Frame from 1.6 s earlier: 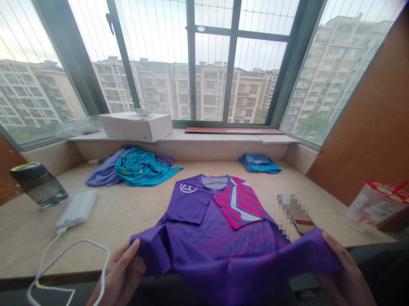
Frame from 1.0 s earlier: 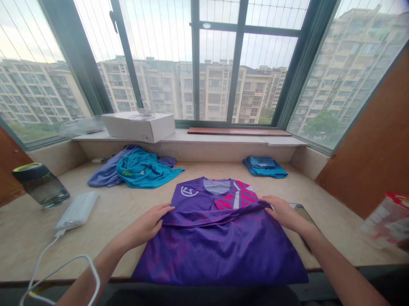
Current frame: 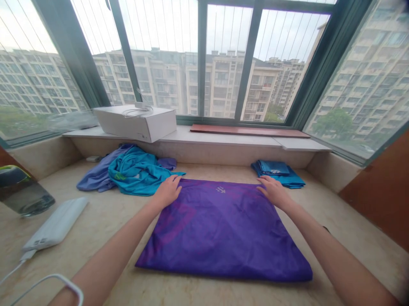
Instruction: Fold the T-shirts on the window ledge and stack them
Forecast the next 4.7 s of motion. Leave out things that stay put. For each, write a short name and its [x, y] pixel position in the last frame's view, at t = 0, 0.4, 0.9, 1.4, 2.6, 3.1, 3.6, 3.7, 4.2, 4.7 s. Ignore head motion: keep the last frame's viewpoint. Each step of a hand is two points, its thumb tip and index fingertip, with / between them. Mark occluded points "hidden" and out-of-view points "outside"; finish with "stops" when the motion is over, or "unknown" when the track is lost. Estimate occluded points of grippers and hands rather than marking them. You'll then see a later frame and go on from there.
purple T-shirt with pink stripes: [222, 225] [221, 224] [220, 221] [227, 268] [211, 231] [217, 246] [224, 256] [228, 260] [224, 226] [224, 216]
left hand: [187, 190]/[188, 184] [168, 264]/[174, 237] [153, 246]/[164, 240] [132, 205]/[138, 197] [177, 303]/[188, 271] unknown
right hand: [258, 187]/[255, 182] [284, 266]/[270, 243] [283, 248]/[274, 245] [307, 198]/[301, 190] [231, 255]/[220, 232] outside outside [289, 264]/[277, 255] [250, 196]/[247, 186] [253, 187]/[253, 178]

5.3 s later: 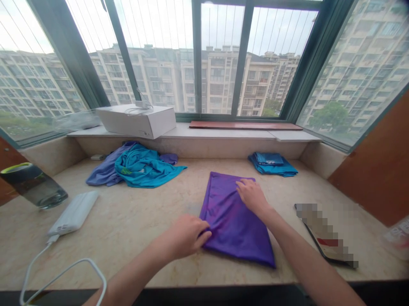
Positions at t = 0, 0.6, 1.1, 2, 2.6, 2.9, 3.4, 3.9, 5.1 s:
purple T-shirt with pink stripes: [235, 215] [231, 214] [229, 219] [226, 215] [224, 211] [222, 213] [217, 216] [215, 226] [229, 258]
left hand: [209, 233]/[206, 235] [181, 200]/[191, 198] [182, 196]/[186, 198] [175, 209]/[176, 213] [183, 225]/[187, 227] [181, 231]/[183, 231] unknown
right hand: [238, 189]/[235, 184] [245, 265]/[238, 243] [243, 267]/[234, 265] [255, 267]/[244, 255] [267, 245]/[257, 242] [265, 257]/[254, 260] [238, 244]/[233, 223] outside/[211, 266] [275, 279]/[270, 281]

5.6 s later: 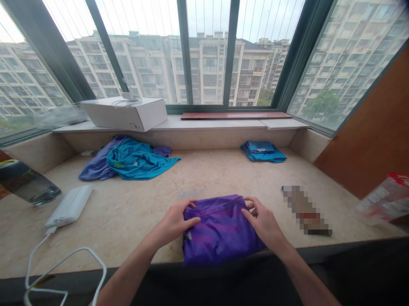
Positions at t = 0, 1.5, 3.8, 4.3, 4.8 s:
purple T-shirt with pink stripes: [219, 229] [216, 217] [231, 223] [268, 222] [298, 220]
left hand: [198, 218]/[199, 205] [195, 255]/[210, 237] [226, 209]/[227, 206] [202, 223]/[209, 229] [198, 228]/[202, 234]
right hand: [244, 210]/[242, 202] [226, 264]/[211, 254] [268, 198]/[233, 202] unknown

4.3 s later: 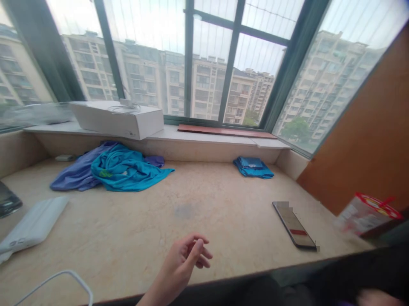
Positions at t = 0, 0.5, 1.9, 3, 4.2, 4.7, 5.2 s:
purple T-shirt with pink stripes: [268, 234] [294, 233] [254, 161] stops
turquoise T-shirt with green logo: [128, 168] [128, 168] [128, 168] [128, 168] [132, 164] [161, 179] [176, 200]
left hand: [207, 237]/[211, 244] [200, 243]/[203, 251] [199, 243]/[201, 255] [163, 190]/[163, 183] [151, 173]/[146, 173] [179, 176]/[176, 176] [191, 191]/[190, 183]

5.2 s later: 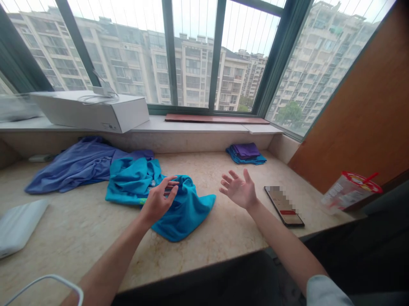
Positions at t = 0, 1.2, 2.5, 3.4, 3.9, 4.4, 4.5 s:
turquoise T-shirt with green logo: [163, 197] [163, 212] [189, 200] [209, 215] [204, 223] [184, 200] [190, 192]
left hand: [179, 186]/[178, 178] [95, 188]/[136, 159] [162, 214]/[161, 199] [162, 194]/[164, 184] [137, 187]/[141, 182] [63, 147]/[80, 153] [88, 133]/[95, 140]
right hand: [244, 168]/[231, 174] [245, 175]/[228, 170] [213, 220]/[209, 206] [222, 187]/[219, 181] [237, 216]/[234, 214] [261, 160]/[258, 153] [248, 145]/[247, 142]

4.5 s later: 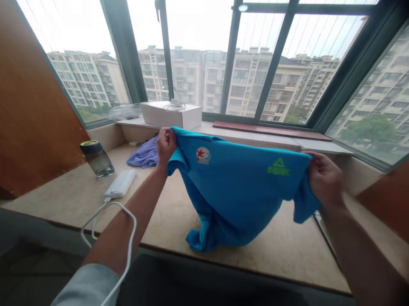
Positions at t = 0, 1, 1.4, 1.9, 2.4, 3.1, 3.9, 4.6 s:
turquoise T-shirt with green logo: [236, 187] [225, 187] [226, 189] [231, 214] [230, 220] [227, 213] [228, 200] [227, 196]
left hand: [174, 129]/[174, 134] [218, 216]/[218, 218] [202, 200]/[197, 211] [213, 207]/[212, 209] [213, 199]/[217, 196] [212, 173]/[211, 169] [196, 173]/[202, 169] [203, 174]/[200, 168]
right hand: [302, 157]/[301, 154] [232, 248]/[229, 227] [245, 213]/[236, 207] [246, 213]/[238, 208] [259, 198]/[259, 194] [260, 184]/[256, 183] [266, 178]/[264, 178] [269, 189]/[268, 188]

